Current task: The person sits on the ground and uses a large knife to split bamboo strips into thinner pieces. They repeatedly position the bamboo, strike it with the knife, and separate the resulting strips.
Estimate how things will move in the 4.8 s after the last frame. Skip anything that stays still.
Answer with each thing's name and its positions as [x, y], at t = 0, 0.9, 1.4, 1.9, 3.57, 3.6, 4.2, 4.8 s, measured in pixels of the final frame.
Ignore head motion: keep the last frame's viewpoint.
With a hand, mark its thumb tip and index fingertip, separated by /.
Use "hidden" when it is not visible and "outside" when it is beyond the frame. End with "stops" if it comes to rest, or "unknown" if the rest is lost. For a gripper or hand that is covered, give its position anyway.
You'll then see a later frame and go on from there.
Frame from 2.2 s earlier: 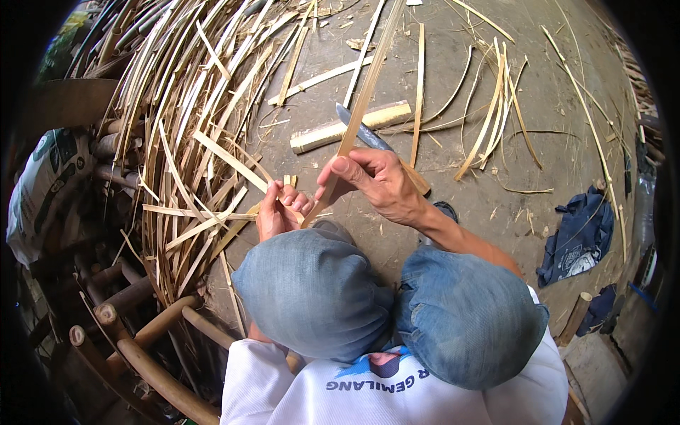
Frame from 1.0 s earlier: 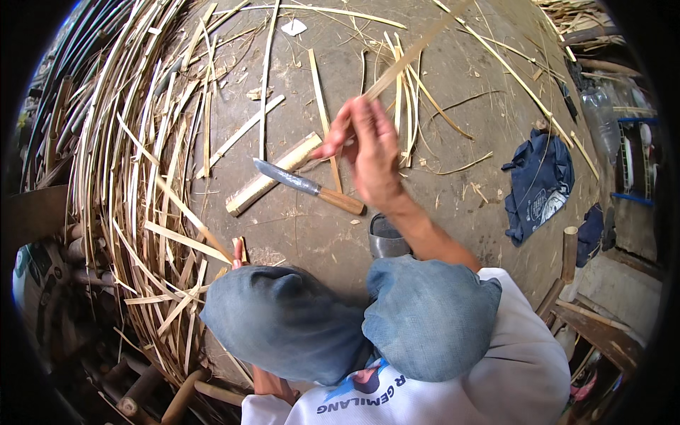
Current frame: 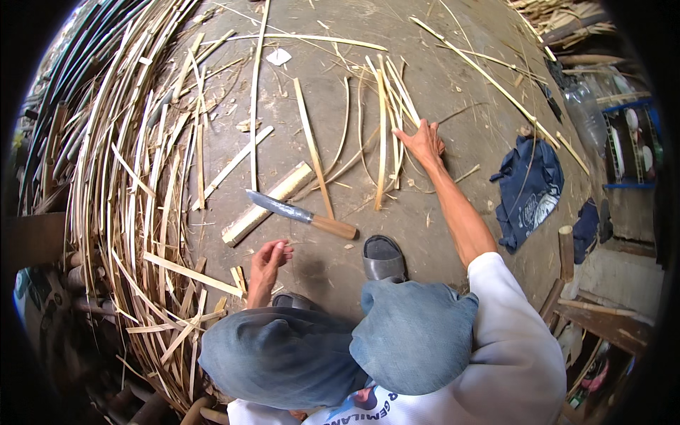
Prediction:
bundle of thin bamboo strips: [389, 122] [353, 108] [333, 118] [320, 123] [291, 195] [280, 202] [237, 244] [200, 316]
left hand: [281, 244]/[287, 242] [287, 248]/[295, 246] [278, 252]/[288, 250] [270, 245]/[279, 242] [182, 274]/[180, 265] [206, 258]/[205, 247] [219, 217]/[238, 224] [208, 298]/[221, 293]
right hand: [397, 134]/[422, 126] [331, 133]/[375, 112] [323, 134]/[341, 127] [319, 141]/[322, 139] [294, 203]/[292, 210] [283, 212]/[281, 221] [274, 264]/[277, 261] [278, 282]/[276, 278]

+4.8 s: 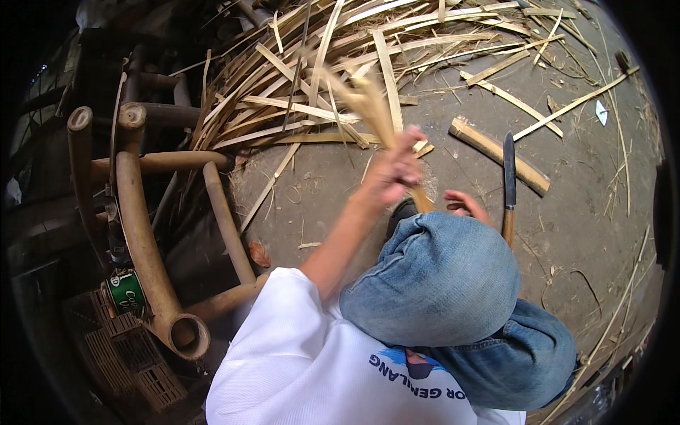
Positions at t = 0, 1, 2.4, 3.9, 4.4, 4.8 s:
large knife with wooden handle: [509, 191] [511, 192] [508, 172] [509, 153] [515, 156] [510, 167]
long bamboo strip: [574, 104] [574, 104] [533, 151] [549, 138] [554, 138] [592, 137]
bundle of thin bamboo strips: [382, 130] [289, 185] stops
left hand: [413, 133]/[419, 145] [422, 119]/[421, 114] [367, 209]/[360, 201] [466, 171]/[462, 172] stops
right hand: [458, 204]/[449, 194] [505, 225]/[516, 217] [501, 203]/[504, 203] [501, 182]/[503, 188] [510, 189]/[509, 200] [501, 199]/[501, 207]

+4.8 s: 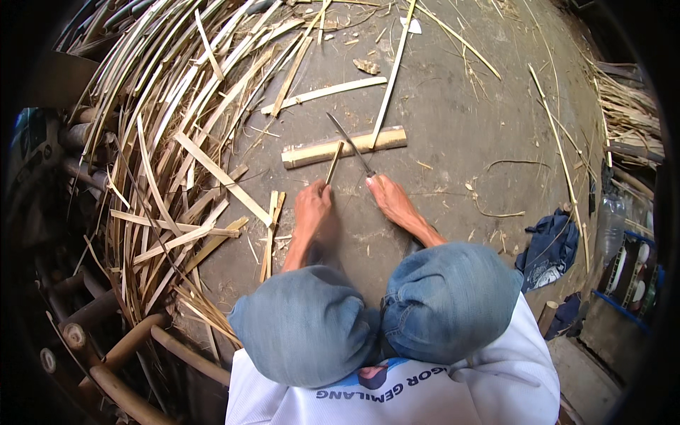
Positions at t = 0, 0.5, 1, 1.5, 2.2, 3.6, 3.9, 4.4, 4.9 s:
large knife with wooden handle: [356, 152] [342, 161] [356, 161] [370, 147] [351, 139] [369, 169] [347, 143] [356, 116] [361, 137]
long bamboo strip: [394, 74] [394, 74] [394, 74] [394, 74] [394, 74] [394, 74] [394, 74] [402, 55] [401, 88]
short cut bamboo strip: [333, 167] [276, 180] [298, 168] [314, 159] [316, 183] [317, 185] [312, 185] [287, 157] [336, 153]
left hand: [328, 187]/[324, 188] [337, 194]/[328, 185] [305, 167]/[311, 170] [297, 205]/[295, 211] [298, 229]/[295, 231] [301, 228]/[299, 230] [300, 227]/[298, 228] [304, 195]/[309, 201] [345, 155]/[349, 162]
right hand: [369, 183]/[377, 187] [354, 193]/[363, 192] [360, 197]/[364, 201] [379, 180]/[385, 180] [368, 183]/[372, 176] [369, 186]/[376, 185] [361, 182]/[372, 188] [356, 150]/[366, 157] [349, 179]/[350, 186]

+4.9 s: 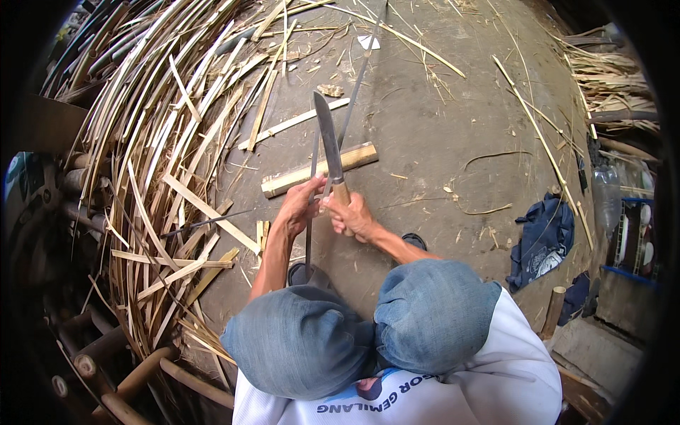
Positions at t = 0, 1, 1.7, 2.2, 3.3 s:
large knife with wooden handle: [333, 157] [339, 169] [318, 166] [319, 160] [336, 159]
long bamboo strip: [351, 106] [315, 156] [317, 156] [319, 153] [322, 159]
short cut bamboo strip: [313, 175] [241, 245] stops
left hand: [321, 176]/[326, 182] [283, 235]/[276, 225] [292, 236]/[290, 224] [293, 239]/[290, 225] [293, 229]/[286, 222]
right hand: [325, 199]/[329, 205] [351, 203]/[358, 207] [339, 198]/[347, 197] [340, 191]/[355, 199] [358, 182]/[372, 199]

